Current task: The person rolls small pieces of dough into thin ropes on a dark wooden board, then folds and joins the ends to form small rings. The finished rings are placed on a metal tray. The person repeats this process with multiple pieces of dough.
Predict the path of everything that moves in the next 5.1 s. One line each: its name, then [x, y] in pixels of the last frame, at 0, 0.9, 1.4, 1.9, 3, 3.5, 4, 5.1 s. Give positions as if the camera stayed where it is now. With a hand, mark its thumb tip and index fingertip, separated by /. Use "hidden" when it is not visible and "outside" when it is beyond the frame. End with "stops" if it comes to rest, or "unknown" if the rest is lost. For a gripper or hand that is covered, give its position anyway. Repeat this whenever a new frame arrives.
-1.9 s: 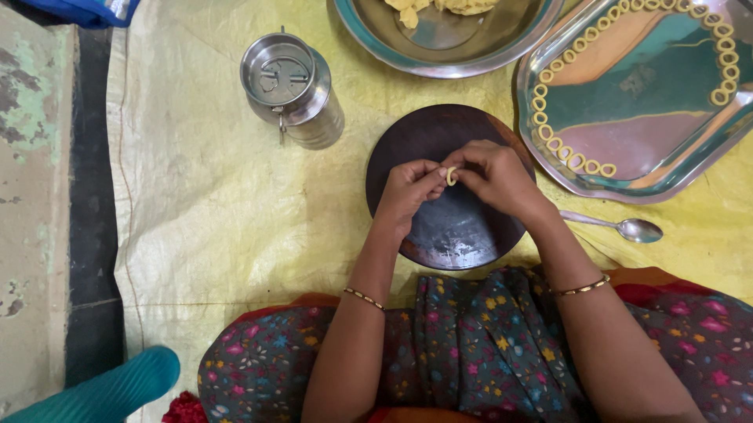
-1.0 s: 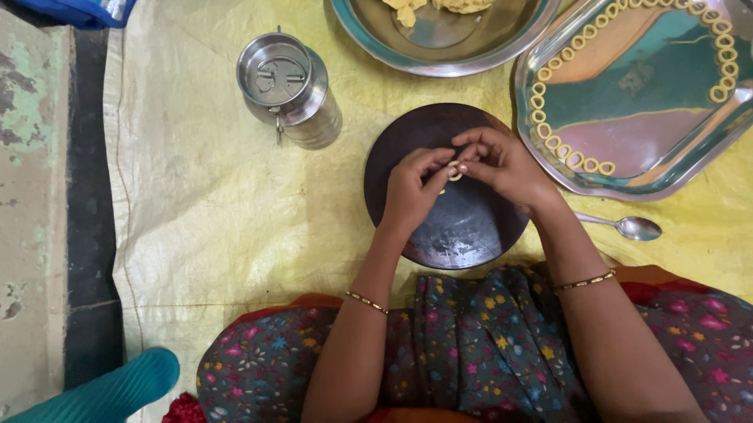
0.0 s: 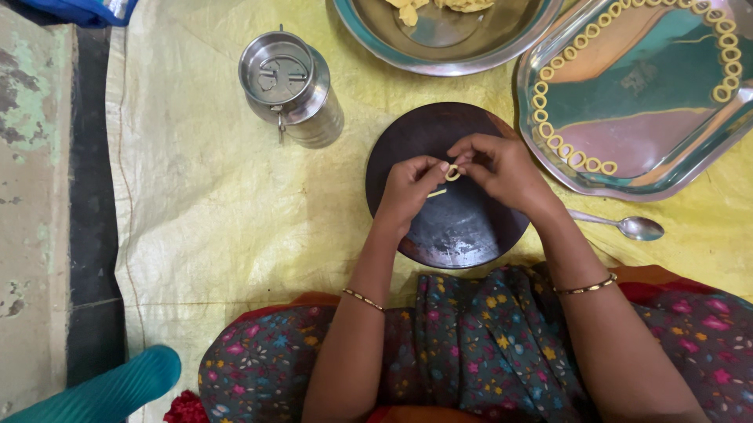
left hand: [446, 167]/[452, 171] [453, 178]/[455, 170] [443, 164]/[453, 167] [441, 163]/[452, 168] [426, 151]/[446, 160] [431, 155]/[444, 160] [443, 166]/[449, 161] [447, 172]/[452, 164]
right hand: [465, 169]/[457, 154] [468, 154]/[463, 137] [468, 155]/[463, 139] [468, 157]/[461, 140] [466, 164]/[445, 155] [466, 161]/[450, 143] [466, 157]/[457, 141] [463, 162]/[446, 150]

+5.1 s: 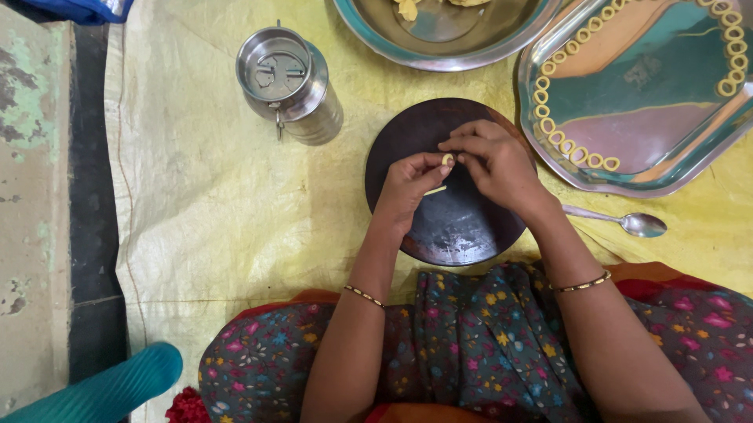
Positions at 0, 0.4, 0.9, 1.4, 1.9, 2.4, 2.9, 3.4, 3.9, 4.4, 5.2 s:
small yellow dough ring: [447, 160] [448, 162] [445, 161] [437, 154] [442, 157] [441, 157] [511, 120] [578, 149] [622, 169] [622, 169] [637, 162]
left hand: [447, 168]/[452, 161] [447, 169]/[450, 165] [439, 160]/[448, 159] [432, 153]/[439, 151] [445, 164]/[443, 158] [448, 164]/[441, 156] [437, 158]/[434, 150] [436, 163]/[434, 159] [439, 163]/[438, 160] [435, 162]/[434, 158] [443, 186]/[435, 182]
right hand: [462, 159]/[445, 147] [469, 162]/[447, 153] [464, 159]/[450, 121] [465, 154]/[461, 134] [457, 157]/[445, 143] [458, 154]/[449, 144] [519, 120]/[523, 108] [644, 163]/[643, 155] [628, 168]/[622, 161] [632, 165]/[623, 159] [513, 75]/[511, 64]

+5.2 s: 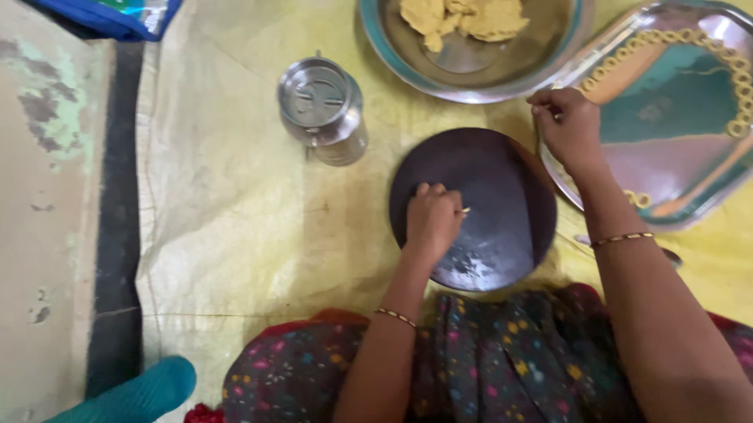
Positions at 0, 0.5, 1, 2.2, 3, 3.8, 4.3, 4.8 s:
short thin dough strip: [465, 210] [443, 182] [439, 178] [487, 249] [487, 249] hidden hidden hidden
small yellow dough lump: hidden hidden [417, 33] [510, 246] [510, 246] hidden hidden [437, 173]
round dark wooden board: [473, 209] [473, 209] [473, 209] [473, 209] [473, 209] [474, 201] [469, 193] [474, 186]
left hand: [463, 212]/[456, 208] [451, 190]/[454, 181] [449, 192]/[448, 179] [472, 296]/[471, 293] [484, 317]/[466, 302] [423, 235]/[398, 215] [421, 231]/[397, 210] [425, 221]/[416, 205]
right hand: [536, 108]/[534, 98] [440, 48]/[444, 33] [437, 49]/[449, 36] [518, 224]/[523, 200] [491, 238]/[502, 212] [425, 147]/[437, 109] [436, 248]/[443, 207] [426, 138]/[434, 102]

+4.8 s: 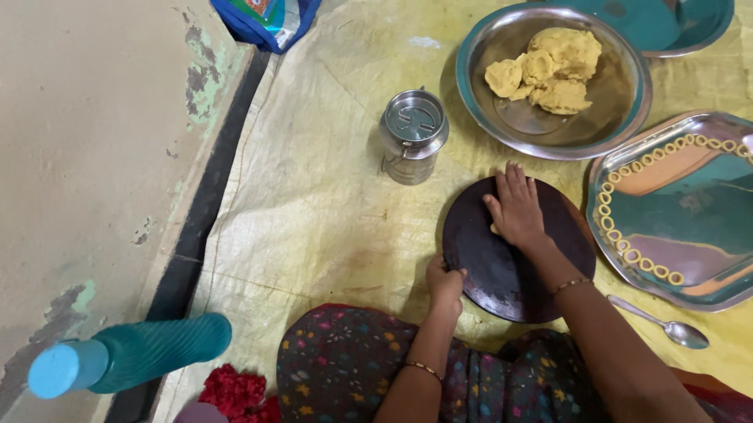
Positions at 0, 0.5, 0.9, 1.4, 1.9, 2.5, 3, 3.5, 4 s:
small yellow dough lump: [494, 228] [491, 248] [488, 263] [488, 263] [487, 257] hidden hidden hidden [502, 279]
round dark wooden board: [519, 249] [505, 260] [503, 261] [496, 262] [507, 260] [514, 256] [506, 255] stops
left hand: [465, 270]/[460, 253] [448, 283]/[445, 274] [453, 286]/[443, 263] [450, 297]/[433, 276] [452, 253]/[426, 231] [457, 242]/[439, 223] [440, 254]/[427, 233] [438, 252]/[428, 233] [439, 245]/[432, 232]
right hand: [487, 196]/[500, 168] [461, 242]/[469, 208] [563, 244]/[576, 233] [549, 236]/[562, 218] [495, 233]/[513, 203] [469, 262]/[487, 230] [463, 253]/[474, 215] [469, 211]/[491, 183] [452, 299]/[462, 259]

